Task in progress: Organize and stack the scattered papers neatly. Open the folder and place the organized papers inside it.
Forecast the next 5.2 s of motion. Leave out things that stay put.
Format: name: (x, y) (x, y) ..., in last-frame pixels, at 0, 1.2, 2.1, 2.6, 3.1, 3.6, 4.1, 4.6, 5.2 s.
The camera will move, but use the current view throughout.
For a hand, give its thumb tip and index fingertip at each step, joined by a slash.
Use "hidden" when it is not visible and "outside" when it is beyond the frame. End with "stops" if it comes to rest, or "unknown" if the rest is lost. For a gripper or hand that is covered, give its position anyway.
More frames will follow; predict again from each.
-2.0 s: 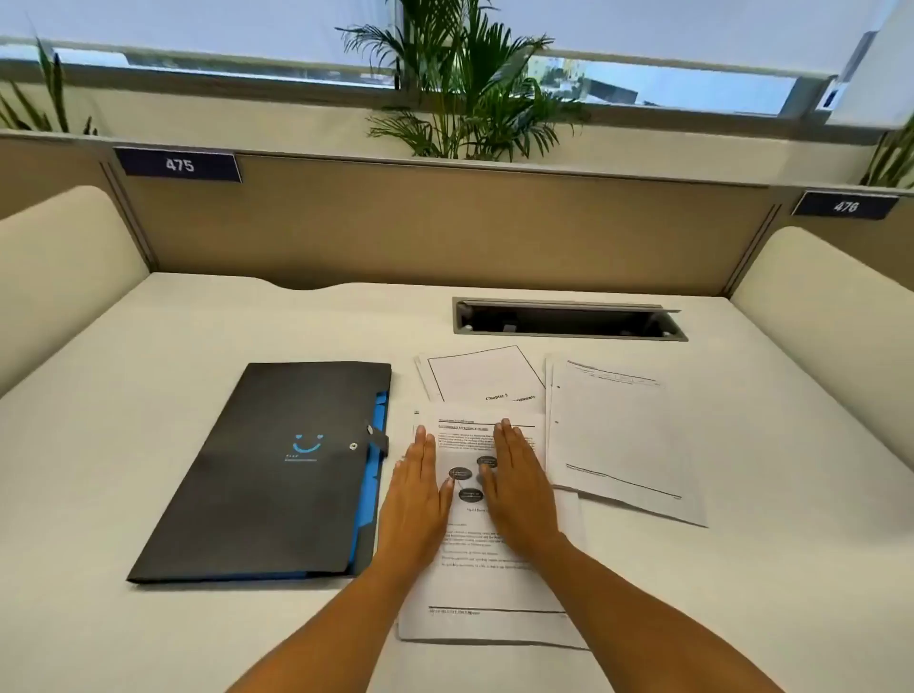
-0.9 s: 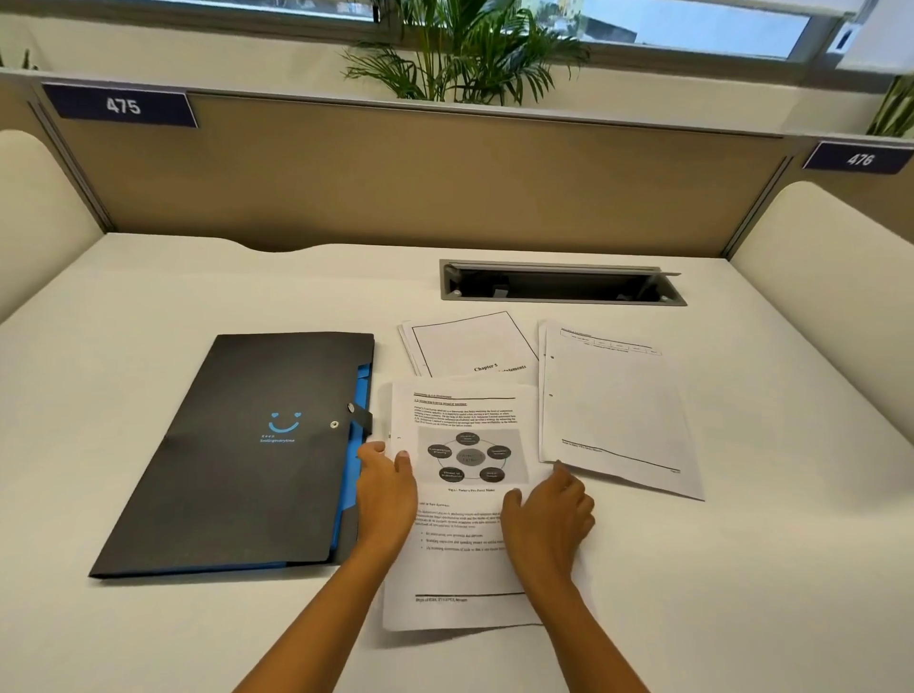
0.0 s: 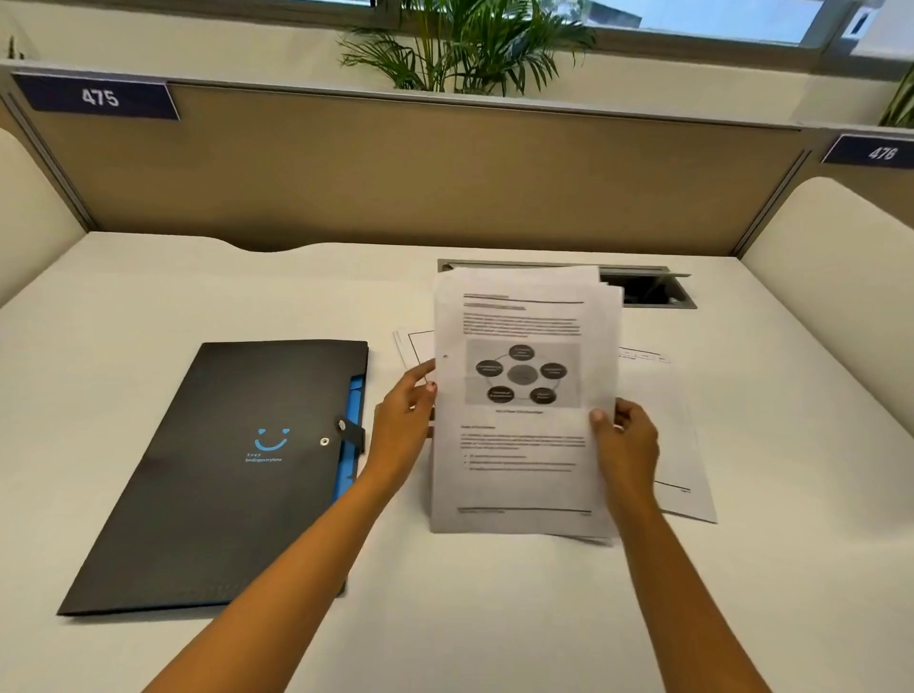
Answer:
paper stack with circle diagram: (524, 403) (585, 405) (506, 374) (489, 344) (496, 363) (489, 373) (484, 374) (472, 367) (464, 411)
papers with bordered chapter title page: (417, 354) (472, 397) (433, 341) hidden hidden hidden hidden hidden hidden
papers with mostly blank top page: (664, 426) (590, 479) hidden hidden hidden hidden hidden hidden hidden
left hand: (431, 380)/(432, 359) (418, 385)/(425, 389) (446, 385)/(423, 351) (421, 294)/(398, 274) (379, 295)/(396, 290) (377, 347)/(404, 347) (384, 402)/(398, 400) (384, 416)/(388, 412) (294, 445)/(308, 437)
right hand: (599, 410)/(606, 401) (661, 399)/(670, 394) (557, 384)/(561, 385) (578, 323)/(587, 310) (600, 348)/(598, 335) (577, 386)/(570, 381) (558, 423)/(549, 420) (547, 433)/(537, 428) (538, 480)/(529, 461)

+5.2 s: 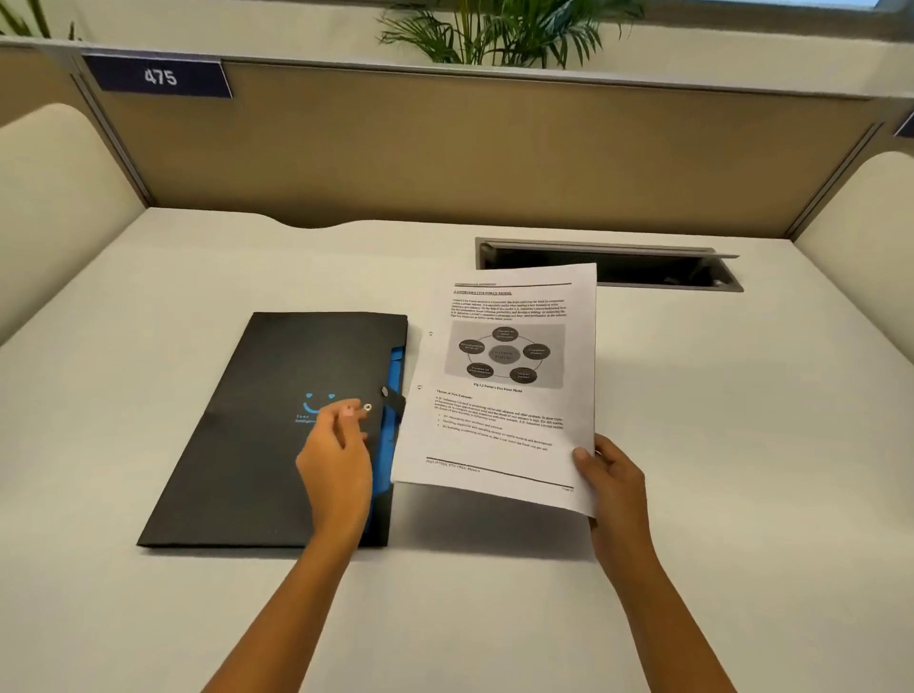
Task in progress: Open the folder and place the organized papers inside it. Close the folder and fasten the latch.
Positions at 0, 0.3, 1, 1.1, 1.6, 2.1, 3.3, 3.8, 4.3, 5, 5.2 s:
black folder with blue smiley: (290, 421) (290, 421) (279, 411) (277, 409) (278, 406) (278, 407) (291, 412) (297, 415) (308, 419) (319, 427) (320, 427)
paper stack with circle diagram: (503, 383) (510, 399) (493, 369) (487, 357) (450, 351) (410, 379) (386, 434) hidden hidden hidden hidden
left hand: (344, 405)/(355, 400) (390, 462)/(319, 427) (297, 390)/(308, 435) (290, 384)/(302, 432) (289, 381)/(304, 422) (296, 384)/(311, 419) (322, 390)/(324, 407) (336, 395)/(330, 408) (374, 424)/(350, 404) (404, 467)/(369, 424) (404, 467)/(370, 423)
right hand: (575, 451)/(566, 433) (575, 470)/(569, 449) (569, 437)/(565, 417) (563, 430)/(563, 407) (526, 422)/(523, 400) (482, 422)/(476, 404) (404, 445)/(399, 429) (396, 474)/(380, 467) (427, 421)/(427, 388) (413, 435)/(407, 402) (394, 456)/(401, 418)

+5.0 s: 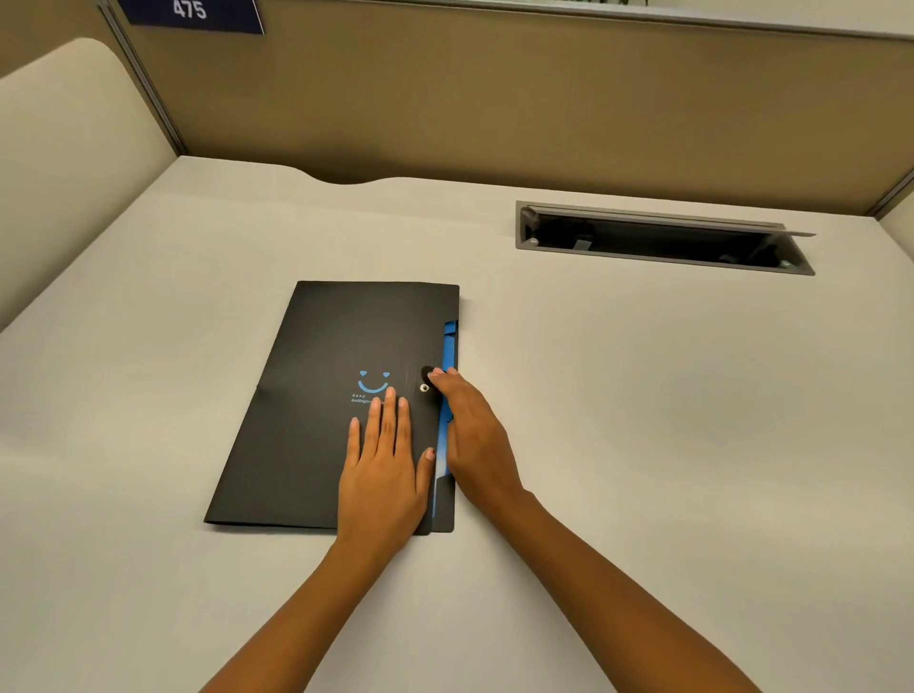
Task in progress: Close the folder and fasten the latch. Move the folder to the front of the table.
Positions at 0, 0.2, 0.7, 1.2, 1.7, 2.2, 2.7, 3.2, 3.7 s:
black folder with blue smiley: (347, 396) (347, 396) (346, 395) (346, 395) (347, 397) (364, 390) (430, 249) (451, 223) (452, 227)
left hand: (432, 444)/(397, 396) (432, 444)/(399, 395) (433, 445)/(399, 395) (419, 436)/(398, 391) (286, 437)/(244, 417) (272, 410)/(246, 395) (363, 280)/(356, 265) (390, 244)/(380, 234) (396, 240)/(380, 229)
right hand: (443, 412)/(439, 376) (422, 431)/(431, 392) (421, 442)/(431, 398) (445, 415)/(445, 377) (438, 447)/(463, 417) (454, 453)/(471, 402) (504, 308)/(517, 268) (510, 256)/(525, 232) (512, 267)/(527, 245)

